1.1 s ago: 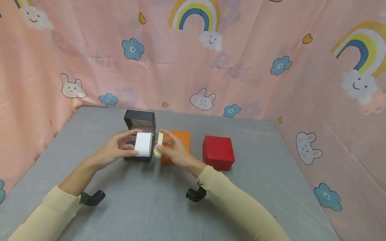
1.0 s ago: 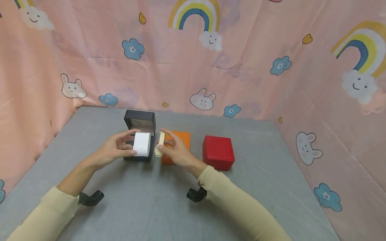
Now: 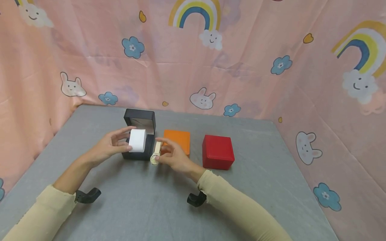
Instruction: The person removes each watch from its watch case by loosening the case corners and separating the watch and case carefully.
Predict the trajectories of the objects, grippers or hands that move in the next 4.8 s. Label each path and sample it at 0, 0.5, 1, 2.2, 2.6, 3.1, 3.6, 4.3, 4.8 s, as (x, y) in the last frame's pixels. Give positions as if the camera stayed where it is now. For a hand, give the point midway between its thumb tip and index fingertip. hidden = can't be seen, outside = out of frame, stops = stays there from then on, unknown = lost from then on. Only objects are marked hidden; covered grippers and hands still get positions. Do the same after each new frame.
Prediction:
cream strap wristwatch: (156, 154) (154, 158) (152, 163) (148, 175) (148, 177) stops
right hand: (162, 149) (159, 153) (156, 158) (153, 168) stops

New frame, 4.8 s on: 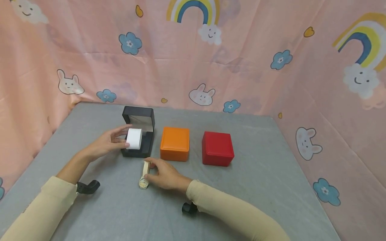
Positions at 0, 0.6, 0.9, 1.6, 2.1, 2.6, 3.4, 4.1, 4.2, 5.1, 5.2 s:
left hand: (138, 134) (139, 135) (140, 134) (142, 135) (141, 137) (142, 137) (142, 137) (143, 137) (143, 137) (146, 132) (147, 131)
right hand: (151, 168) (153, 164) (155, 163) (156, 163) (157, 164) (157, 164) (159, 164) (164, 159) (165, 158) (189, 142) (191, 142)

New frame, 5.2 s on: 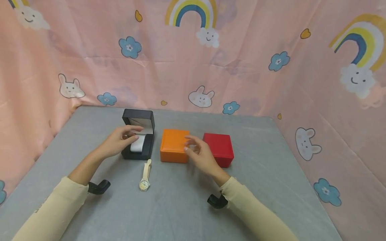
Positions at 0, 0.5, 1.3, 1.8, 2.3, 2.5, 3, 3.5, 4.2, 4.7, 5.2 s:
left hand: (147, 133) (160, 132) (176, 140) (175, 142) (175, 142) (175, 142) (177, 143) (177, 142) (178, 140) (178, 137) (178, 135)
right hand: (190, 143) (192, 145) (188, 146) (187, 146) (187, 146) (187, 146) (185, 148) stops

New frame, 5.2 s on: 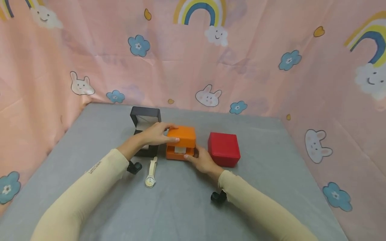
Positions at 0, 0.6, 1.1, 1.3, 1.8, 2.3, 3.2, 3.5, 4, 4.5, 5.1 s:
cream strap wristwatch: (180, 150) (180, 150) (180, 150) (180, 150) (180, 150) (180, 150) (180, 150) (180, 150) (180, 150) (180, 143) (180, 142)

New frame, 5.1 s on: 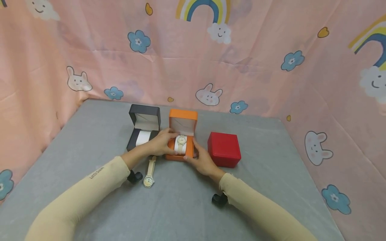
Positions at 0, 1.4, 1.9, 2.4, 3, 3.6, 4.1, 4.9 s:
right hand: (195, 147) (195, 147) (195, 147) (195, 147) (195, 147) (195, 147) (195, 144) (187, 142)

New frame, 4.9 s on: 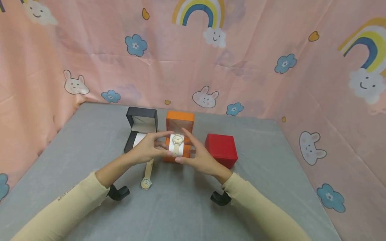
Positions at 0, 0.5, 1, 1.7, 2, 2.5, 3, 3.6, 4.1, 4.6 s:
right hand: (184, 143) (181, 143) (181, 145) (180, 149) (180, 149) (182, 148) (180, 146) (180, 146) (179, 148) (180, 143)

